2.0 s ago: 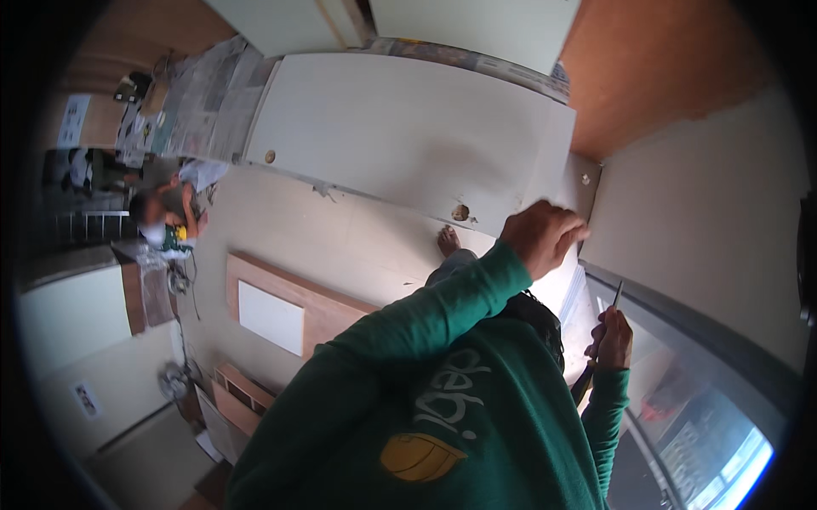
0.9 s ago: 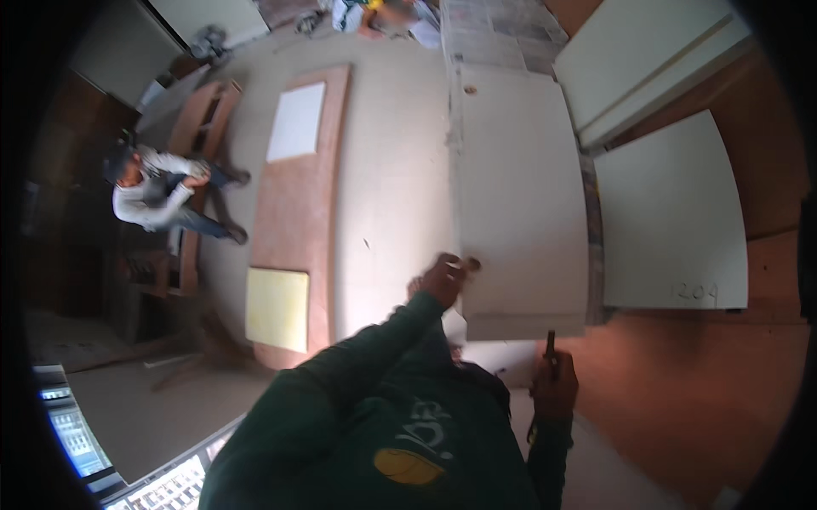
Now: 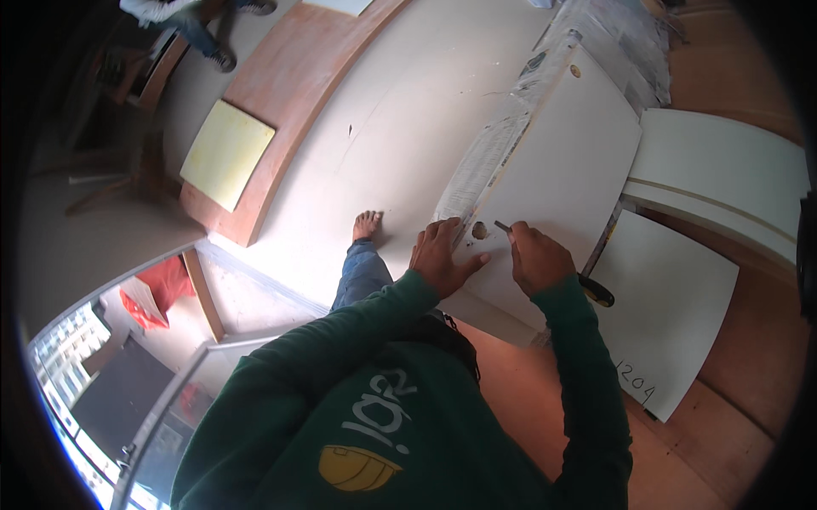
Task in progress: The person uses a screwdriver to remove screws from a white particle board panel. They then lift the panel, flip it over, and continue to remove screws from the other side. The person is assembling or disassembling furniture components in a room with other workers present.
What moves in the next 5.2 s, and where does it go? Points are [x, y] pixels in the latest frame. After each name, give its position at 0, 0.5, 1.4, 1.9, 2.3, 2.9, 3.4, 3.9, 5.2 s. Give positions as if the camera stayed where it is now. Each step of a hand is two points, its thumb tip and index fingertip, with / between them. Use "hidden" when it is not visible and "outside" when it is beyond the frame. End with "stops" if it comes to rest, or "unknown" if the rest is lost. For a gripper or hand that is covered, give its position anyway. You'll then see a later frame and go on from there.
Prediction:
chisel with black and yellow handle: [550, 261] [542, 229] [546, 200] [547, 208] [554, 227] [540, 228] [532, 230] [540, 231] [534, 238]
left hand: [482, 260]/[454, 220] [490, 239]/[461, 215] [493, 234]/[464, 213] [491, 236]/[463, 219] stops
right hand: [517, 242]/[521, 239] [506, 219]/[511, 213] [507, 209]/[509, 201] [510, 213]/[512, 205] [512, 218]/[524, 214] [503, 216]/[514, 215] [503, 224]/[512, 218] [507, 217]/[516, 221] [498, 225]/[509, 223]

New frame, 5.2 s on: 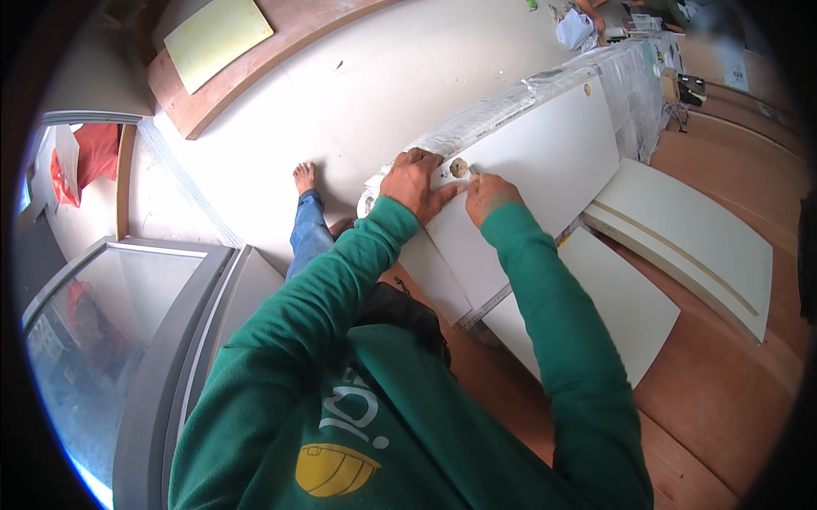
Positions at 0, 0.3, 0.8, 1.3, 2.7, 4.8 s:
chisel with black and yellow handle: [499, 208] [500, 210] [486, 217] [489, 227] [494, 234] [478, 227]
left hand: [456, 187]/[440, 158] [458, 188]/[439, 159] [448, 198]/[435, 165] [449, 199]/[439, 164] [447, 202]/[438, 164] [446, 197]/[453, 173]
right hand: [469, 180]/[477, 186] [476, 179]/[479, 190] [458, 193]/[466, 205] [469, 194]/[473, 210] [474, 197]/[474, 215] [454, 207]/[464, 202]

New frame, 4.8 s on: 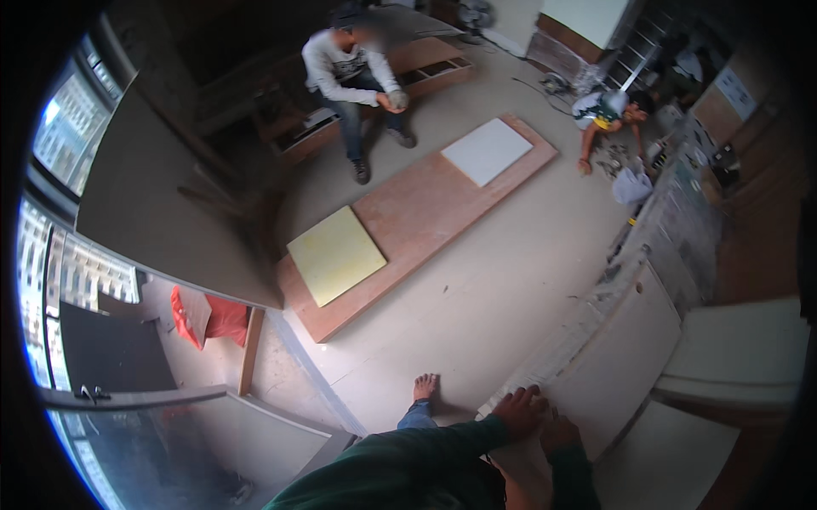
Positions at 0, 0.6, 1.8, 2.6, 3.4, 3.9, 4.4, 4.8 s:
chisel with black and yellow handle: [562, 433] outside [555, 453] [556, 443] [548, 447] [556, 449] stops
left hand: [537, 418]/[541, 401] [535, 395]/[531, 394] [532, 420]/[527, 389] [539, 422]/[529, 395] [526, 423]/[531, 398] stops
right hand: [543, 424]/[551, 416] [527, 499]/[527, 501] [548, 435]/[548, 442] [546, 426]/[549, 435] [537, 430]/[541, 440] [545, 436]/[550, 442] stops

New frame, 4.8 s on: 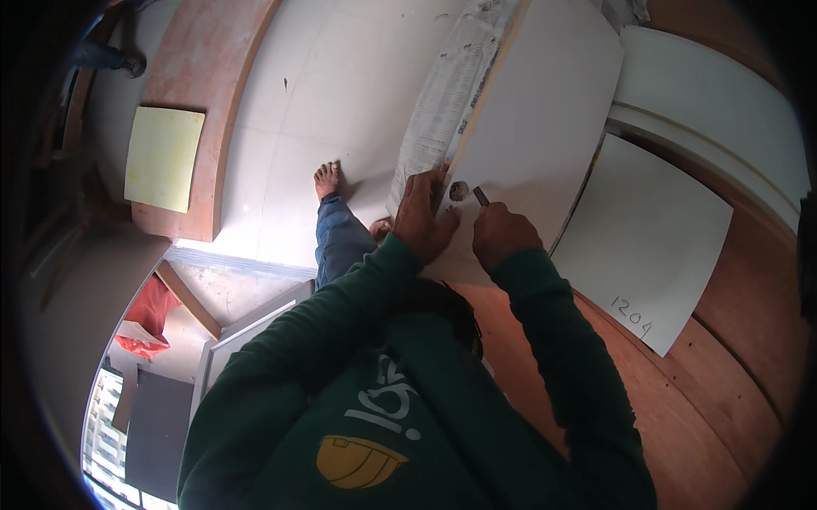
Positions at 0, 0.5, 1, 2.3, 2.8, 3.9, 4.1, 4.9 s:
chisel with black and yellow handle: [507, 236] [498, 239] [495, 238] [494, 264] [494, 250] [486, 346] [450, 377] [447, 391]
left hand: [452, 213]/[437, 177] [451, 214]/[441, 178] [451, 215]/[442, 179] [452, 217]/[442, 180] [447, 218]/[440, 181] [447, 203]/[450, 191] [455, 231]/[456, 231] [424, 306]/[421, 300]
right hand: [480, 220]/[490, 226] [472, 227]/[481, 233] [461, 212]/[472, 233] [464, 227]/[469, 232] [473, 234]/[476, 247] [497, 312]/[489, 320] [467, 344]/[458, 347] [474, 363]/[464, 353]

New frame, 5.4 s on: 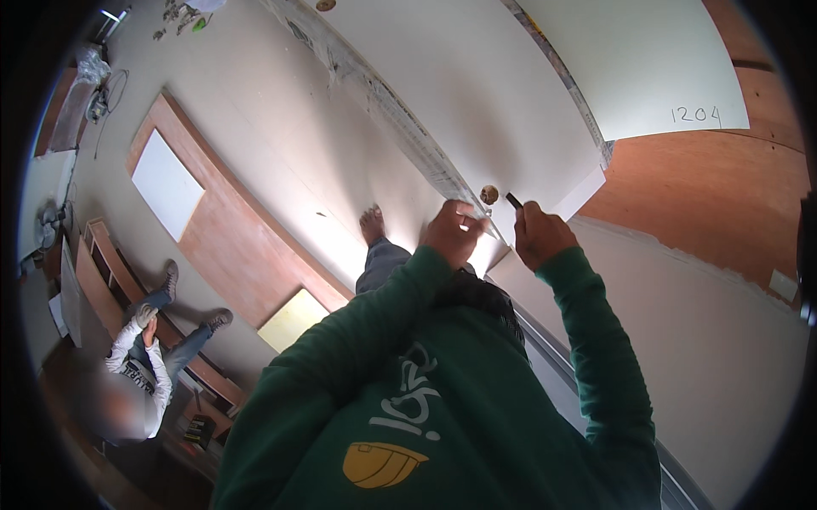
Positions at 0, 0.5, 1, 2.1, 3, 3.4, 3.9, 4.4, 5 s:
chisel with black and yellow handle: [545, 237] [559, 226] [539, 226] [536, 221] [538, 226] [555, 256] [542, 229] [586, 233] [528, 265]
left hand: [478, 219]/[466, 212] [484, 200]/[472, 199] [483, 200]/[470, 199] [502, 216]/[482, 209] [502, 215]/[485, 214] [505, 219]/[488, 215] [505, 218]/[486, 215] [529, 261]/[522, 258] [469, 218]/[463, 209]
right hand: [520, 218]/[529, 223] [520, 208]/[529, 208] [510, 209]/[521, 218] [507, 219]/[518, 221] [511, 217]/[523, 230] [510, 230]/[527, 231] [512, 221]/[523, 229] [568, 206]/[565, 216] [516, 240]/[517, 256]

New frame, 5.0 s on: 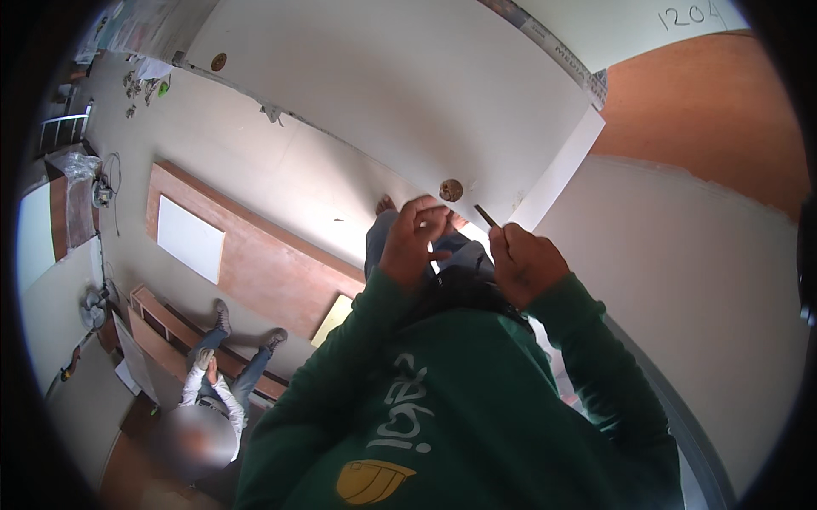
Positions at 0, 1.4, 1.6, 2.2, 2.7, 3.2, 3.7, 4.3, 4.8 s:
chisel with black and yellow handle: [521, 258] [516, 267] [512, 263] [493, 269] [503, 266] [499, 262] [509, 260] [511, 260] [518, 259]
left hand: [443, 218]/[440, 205] [449, 212]/[455, 213] [455, 219]/[461, 219] [459, 231]/[465, 221] [462, 225]/[461, 231] [461, 229]/[462, 227] [466, 222]/[467, 216] [472, 221]/[474, 218] [472, 232]/[472, 219]
right hand: [499, 233]/[508, 247] [475, 241]/[490, 249] [480, 236]/[497, 250] [470, 229]/[477, 270] [472, 238]/[484, 256] [466, 226]/[480, 265] [481, 227]/[497, 265] [479, 230]/[499, 265] [492, 235]/[503, 254]

